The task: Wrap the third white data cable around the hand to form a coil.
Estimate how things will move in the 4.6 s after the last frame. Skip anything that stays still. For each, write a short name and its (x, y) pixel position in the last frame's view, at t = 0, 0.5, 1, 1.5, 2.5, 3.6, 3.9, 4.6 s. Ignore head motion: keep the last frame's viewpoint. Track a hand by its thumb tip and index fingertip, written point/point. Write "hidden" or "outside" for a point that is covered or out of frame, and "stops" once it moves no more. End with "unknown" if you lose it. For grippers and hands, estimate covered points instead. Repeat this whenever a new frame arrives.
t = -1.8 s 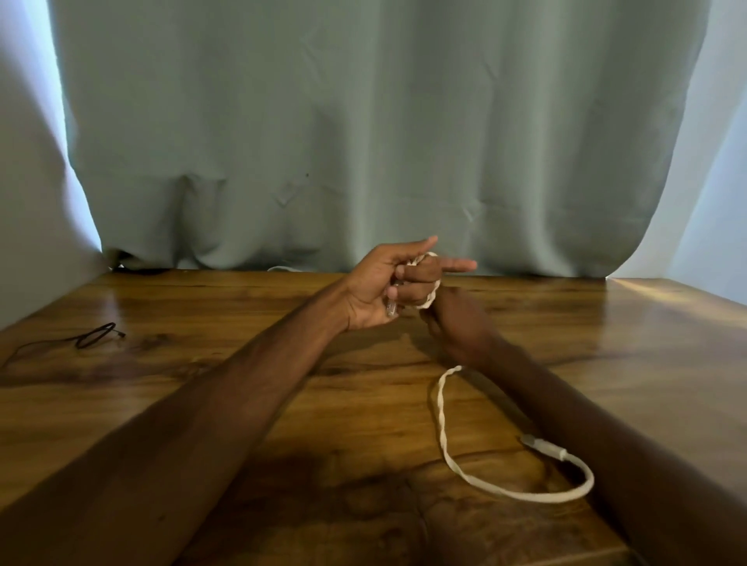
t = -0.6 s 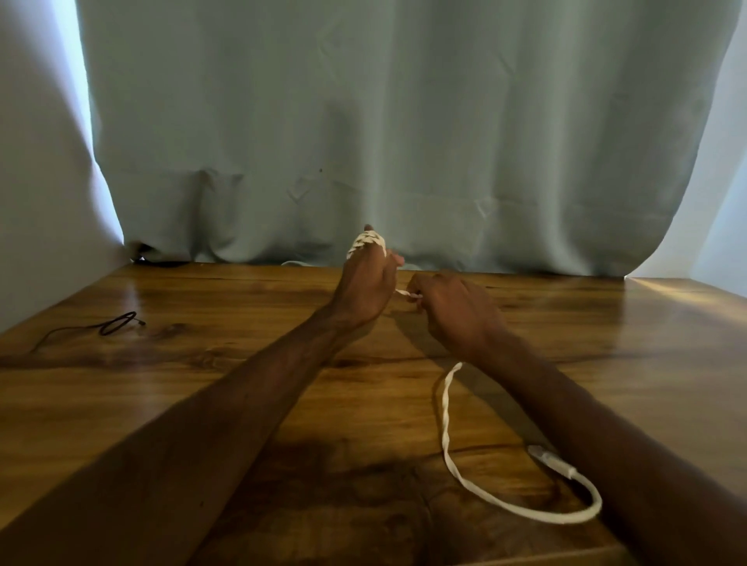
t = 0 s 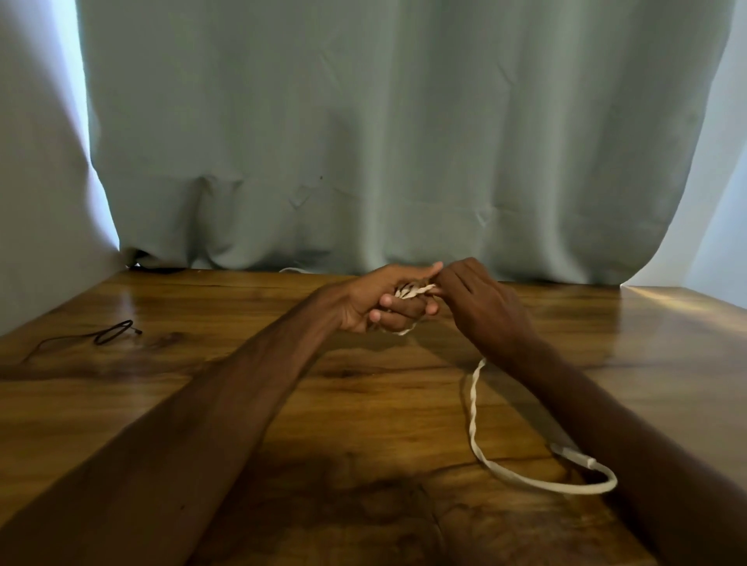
white twisted data cable: (418, 292) (439, 315) (377, 294) (374, 285) (412, 306) (361, 277) (372, 267) (442, 318)
left hand: (439, 266)/(429, 319) (450, 271)/(449, 302) (384, 250)/(375, 240) (381, 261)/(378, 252) (432, 265)/(442, 340) (371, 235)/(371, 245) (396, 270)/(389, 295) (470, 292)/(472, 329)
right hand: (448, 292)/(439, 283) (434, 297)/(421, 289) (399, 332)/(389, 329) (410, 336)/(405, 340) (444, 283)/(437, 278) (411, 324)/(401, 333) (423, 298)/(403, 301) (468, 275)/(456, 277)

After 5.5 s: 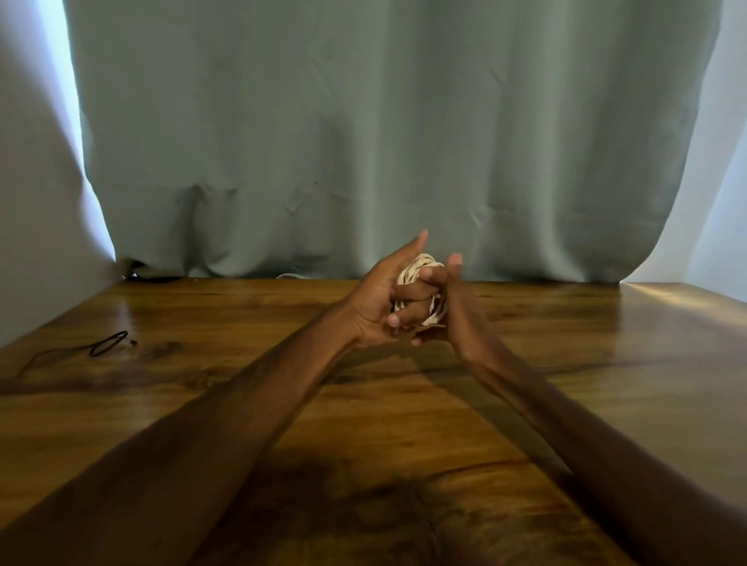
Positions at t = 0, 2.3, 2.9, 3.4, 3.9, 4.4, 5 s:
white twisted data cable: (420, 286) (458, 290) (429, 296) (368, 311) (376, 328) (399, 325) (325, 312)
left hand: (429, 235)/(432, 279) (442, 276)/(481, 299) unknown

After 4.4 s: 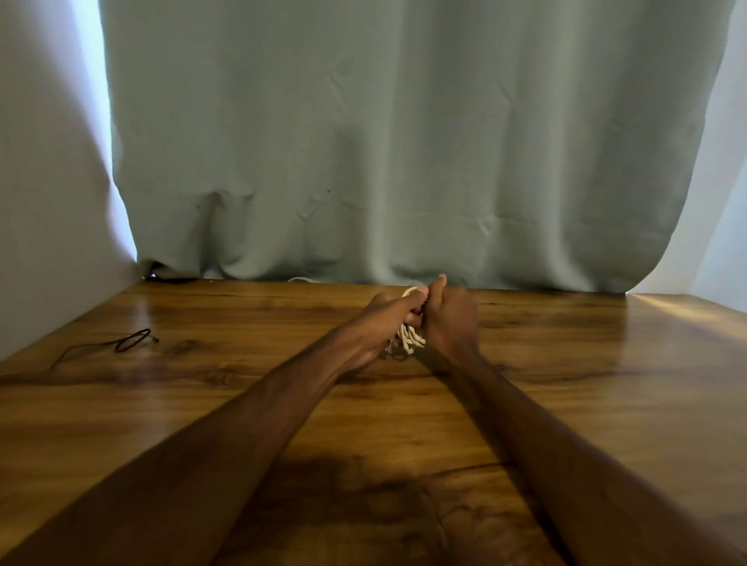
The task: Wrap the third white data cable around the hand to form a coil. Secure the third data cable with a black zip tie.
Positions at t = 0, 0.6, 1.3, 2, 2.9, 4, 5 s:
white twisted data cable: (407, 329) (337, 315) (301, 301) (146, 262) (287, 269) (321, 302) (320, 310)
black zip tie: (124, 342) (124, 342) (124, 342) (109, 339) (338, 284) (345, 292) (333, 294)
left hand: (427, 287)/(430, 317) (335, 268)/(337, 312) (298, 258)/(290, 294) (118, 230)/(136, 256) (268, 237)/(279, 263) (310, 265)/(321, 289) (314, 271)/(316, 297)
right hand: (442, 276)/(428, 312) (359, 296)/(341, 309) (312, 299)/(303, 296) (139, 343)/(120, 339) (334, 298)/(330, 300) (319, 298)/(310, 296) (337, 286)/(338, 286)

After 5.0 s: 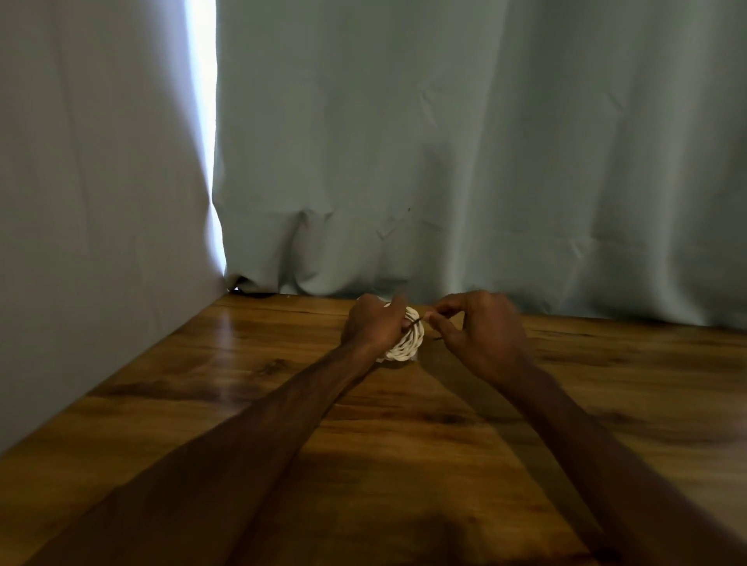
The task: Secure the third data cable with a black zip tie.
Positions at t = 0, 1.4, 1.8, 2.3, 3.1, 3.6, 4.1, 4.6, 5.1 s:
white twisted data cable: (404, 335) (421, 307) (423, 309) (396, 307) (447, 350) (460, 351) (478, 362) (417, 332) (435, 307)
black zip tie: (420, 320) (405, 349) (402, 346) (406, 325) (457, 292) (457, 303) (480, 312) hidden hidden
left hand: (399, 293)/(400, 320) (407, 276)/(401, 289) (416, 288)/(407, 294) (385, 276)/(385, 291) (448, 304)/(451, 331) (454, 304)/(446, 317) (477, 308)/(472, 327) (397, 282)/(396, 307) (404, 278)/(407, 307)
right hand: (428, 312)/(428, 311) (410, 321)/(403, 324) (407, 322)/(405, 320) (406, 335)/(404, 326) (454, 288)/(441, 292) (448, 308)/(441, 315) (463, 341)/(441, 349) (428, 301)/(420, 322) (431, 350)/(412, 362)

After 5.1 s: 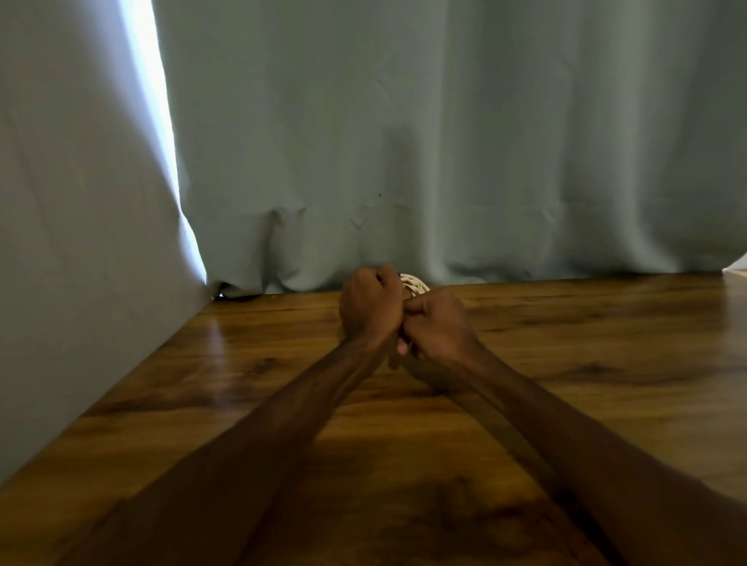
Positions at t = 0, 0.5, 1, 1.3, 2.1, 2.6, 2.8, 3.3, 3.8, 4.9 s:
white twisted data cable: (412, 288) (391, 303) (413, 323) (424, 321) (436, 322) (446, 325) (441, 327) (393, 312) (408, 287) (412, 319)
black zip tie: hidden hidden (415, 271) (426, 281) (430, 284) (441, 295) (438, 298) (417, 291) (397, 284) (418, 287)
left hand: (380, 264)/(385, 291) (366, 262)/(371, 286) (397, 275)/(403, 303) (412, 276)/(416, 302) (426, 276)/(425, 297) (433, 275)/(430, 301) (432, 279)/(428, 304) (370, 269)/(373, 301) (374, 267)/(380, 296) (407, 275)/(423, 291)
right hand: (412, 330)/(395, 343) (395, 279)/(396, 306) (429, 260)/(411, 271) (431, 275)/(429, 264) (437, 301)/(424, 309) (445, 317)/(429, 326) (440, 321)/(425, 328) (399, 291)/(395, 297) (407, 320)/(398, 332) (426, 275)/(429, 271)

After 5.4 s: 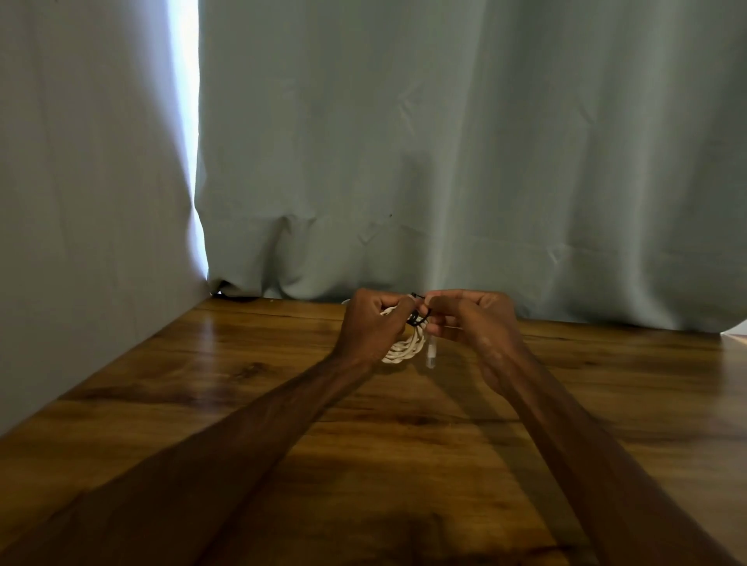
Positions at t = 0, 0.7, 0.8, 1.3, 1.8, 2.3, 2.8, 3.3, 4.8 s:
white twisted data cable: (405, 340) (406, 342) (405, 341) (408, 343) (406, 347) (404, 351) (415, 356) (424, 361) (435, 371)
black zip tie: (417, 313) (419, 318) (419, 318) (421, 324) (426, 336) (425, 337) (426, 326) (432, 330) (433, 337)
left hand: (413, 295)/(423, 307) (413, 302)/(422, 315) (413, 304)/(422, 316) (417, 307)/(427, 321) (427, 316)/(426, 340) (425, 323)/(419, 345) (422, 313)/(414, 343) (420, 315)/(416, 349) (425, 331)/(421, 362)
right hand: (435, 304)/(429, 303) (431, 308)/(426, 305) (430, 310)/(426, 307) (432, 317)/(428, 313) (438, 325)/(426, 314) (443, 321)/(436, 321) (452, 299)/(441, 303) (448, 302)/(440, 303) (438, 312)/(436, 312)

